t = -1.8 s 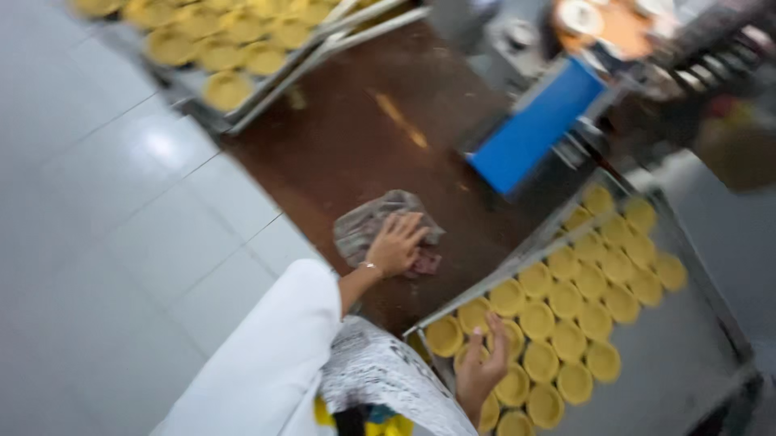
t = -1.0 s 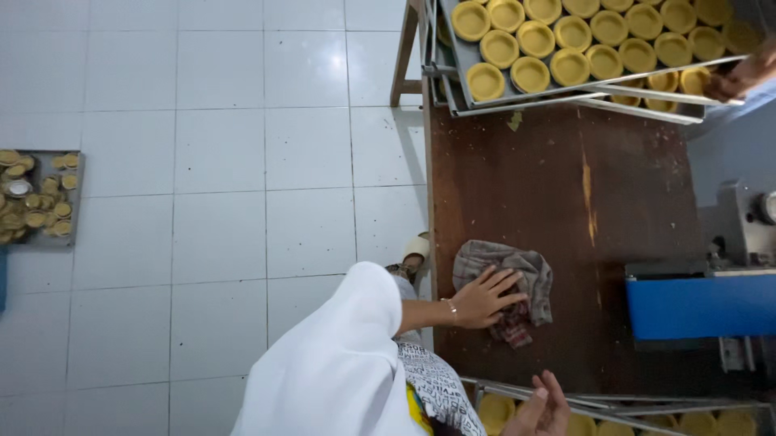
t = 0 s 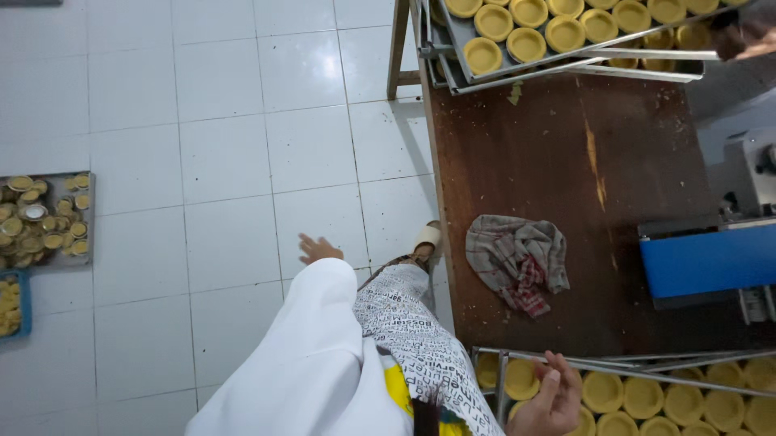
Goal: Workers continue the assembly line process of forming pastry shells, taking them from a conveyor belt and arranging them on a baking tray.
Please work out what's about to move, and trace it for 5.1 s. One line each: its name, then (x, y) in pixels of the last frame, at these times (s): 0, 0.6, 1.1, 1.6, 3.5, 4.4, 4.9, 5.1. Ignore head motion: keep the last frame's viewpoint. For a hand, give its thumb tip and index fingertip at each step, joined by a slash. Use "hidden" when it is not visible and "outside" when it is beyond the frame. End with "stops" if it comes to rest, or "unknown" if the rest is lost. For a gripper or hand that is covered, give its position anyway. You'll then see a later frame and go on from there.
left hand: (328, 247)/(309, 239) (309, 281)/(299, 270) (322, 251)/(312, 241) (404, 189)/(401, 191) (397, 167)/(397, 181) unknown
right hand: (560, 378)/(560, 365) (552, 331)/(553, 320) (518, 332)/(516, 319) (518, 294)/(527, 289) unknown

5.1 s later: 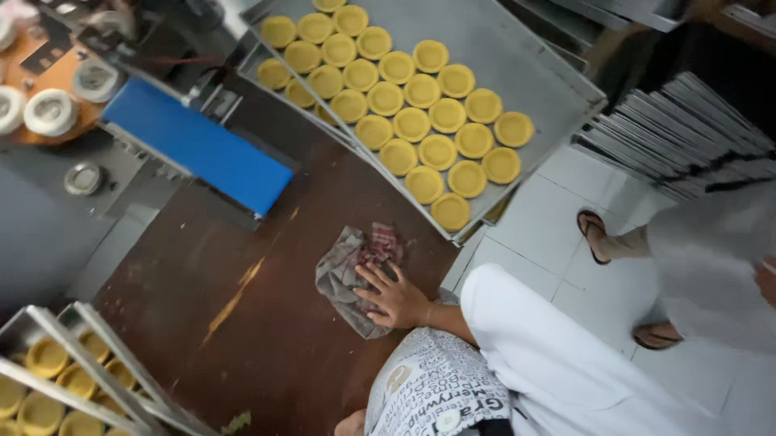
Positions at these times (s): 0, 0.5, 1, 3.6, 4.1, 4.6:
right hand: (371, 320)/(357, 298) (376, 316)/(363, 293) (379, 306)/(366, 283) (376, 312)/(362, 289) stops

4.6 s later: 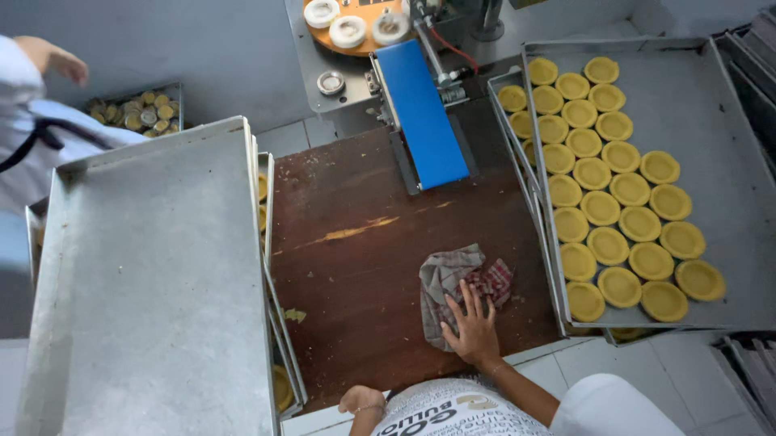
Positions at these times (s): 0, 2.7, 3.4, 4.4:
left hand: (344, 413)/(352, 409) (346, 404)/(351, 402) (347, 383)/(357, 378) (355, 380)/(350, 370)

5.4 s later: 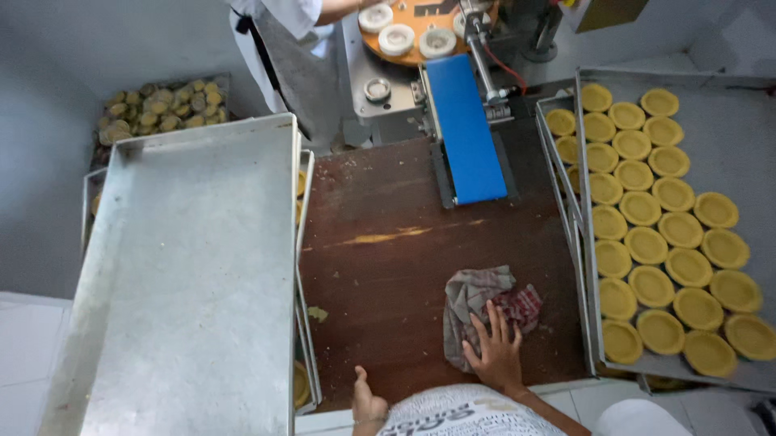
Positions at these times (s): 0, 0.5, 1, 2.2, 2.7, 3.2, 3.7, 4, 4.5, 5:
yellow pastry shell: hidden hidden hidden (438, 59) (438, 59) (438, 59) (438, 59) (490, 228) (558, 401) outside
left hand: (370, 387)/(364, 379) (377, 402)/(359, 372) (376, 401)/(358, 372) (374, 394)/(356, 372) (372, 395)/(355, 375) (378, 395)/(356, 371) (371, 389)/(362, 369) (367, 389)/(368, 387) (465, 344)/(458, 332) (587, 371)/(602, 350)
right hand: (466, 350)/(471, 323) (467, 349)/(473, 323) (466, 348)/(472, 322) (466, 349)/(472, 323) (465, 348)/(470, 322) (466, 348)/(472, 322) (483, 206)/(486, 215) (482, 223)/(492, 217) (463, 344)/(460, 306) (594, 342)/(604, 288)

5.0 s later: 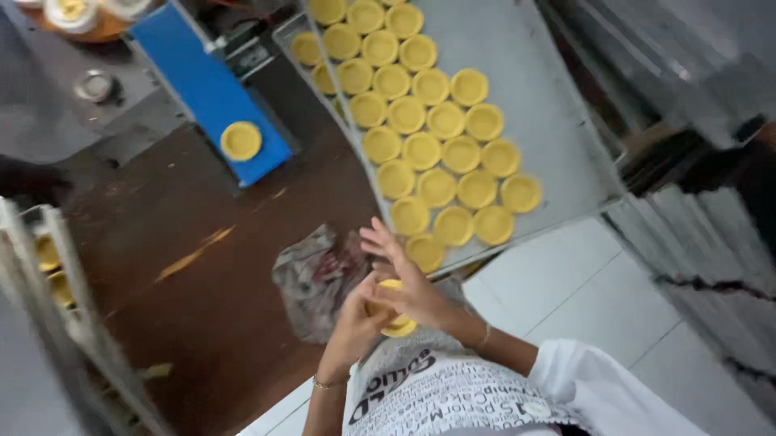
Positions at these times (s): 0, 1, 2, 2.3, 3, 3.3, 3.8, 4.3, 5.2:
yellow pastry shell: (393, 308) (448, 46) (453, 62) stops
yellow pastry shell: (240, 140) (272, 206) (313, 341) (366, 338) (447, 36) (437, 30) stops
yellow pastry shell: hidden (276, 188) (276, 188) (276, 188) (276, 188) (289, 202) (339, 283) (368, 370) outside
yellow pastry shell: hidden hidden hidden (286, 120) (286, 120) (286, 120) (286, 120) (286, 120) (298, 242)
left hand: (395, 311)/(398, 287) (290, 218)/(269, 232) (343, 335)/(330, 312) (374, 334)/(374, 309) (284, 196)/(256, 216) (286, 210)/(264, 224) (345, 275)/(344, 264) (378, 347)/(375, 321) (296, 258)/(283, 247)
right hand: (366, 300)/(375, 233) (437, 74)/(443, 52) (303, 366)/(299, 287) (347, 328)/(348, 268) (458, 4)/(454, 17) (429, 23)/(439, 5) (371, 287)/(355, 245) (326, 344)/(333, 279) outside

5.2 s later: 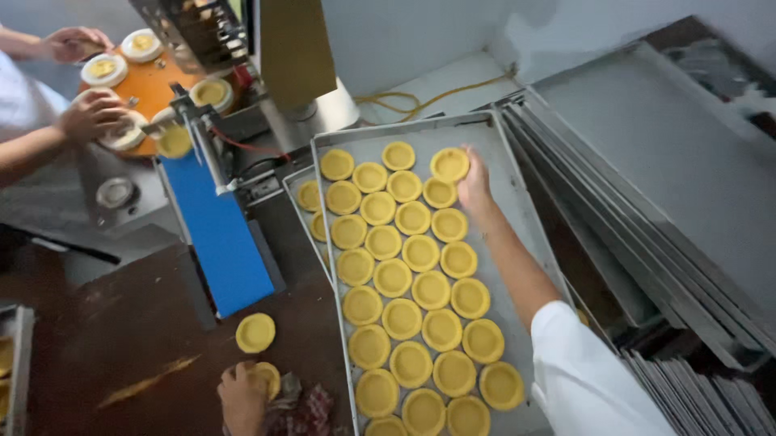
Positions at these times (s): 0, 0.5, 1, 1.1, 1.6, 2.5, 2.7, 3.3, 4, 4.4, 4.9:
yellow pastry shell: (450, 165) (431, 165) (431, 165) (431, 165) (431, 165) (431, 165) (431, 165) (431, 165) (431, 165) (431, 165) hidden
yellow pastry shell: (263, 381) (251, 410) outside outside outside (544, 401) stops
yellow pastry shell: (173, 139) (173, 139) (173, 139) (173, 139) (173, 139) (301, 389) outside outside (528, 347) stops
yellow pastry shell: (255, 333) (255, 333) (255, 333) (255, 333) (255, 333) (255, 333) (255, 333) (255, 333) (255, 333) (268, 363) outside
left hand: (263, 385)/(253, 369) (256, 408)/(253, 401) outside outside outside/(283, 416) (303, 392)/(302, 383) outside/(322, 430) outside (252, 347)/(206, 360) (273, 357)/(249, 360) outside
right hand: (468, 147)/(464, 150) (392, 234)/(402, 205) outside outside (424, 430)/(419, 423) (483, 434)/(502, 403) outside outside (547, 338)/(538, 329) (500, 380)/(509, 358) outside

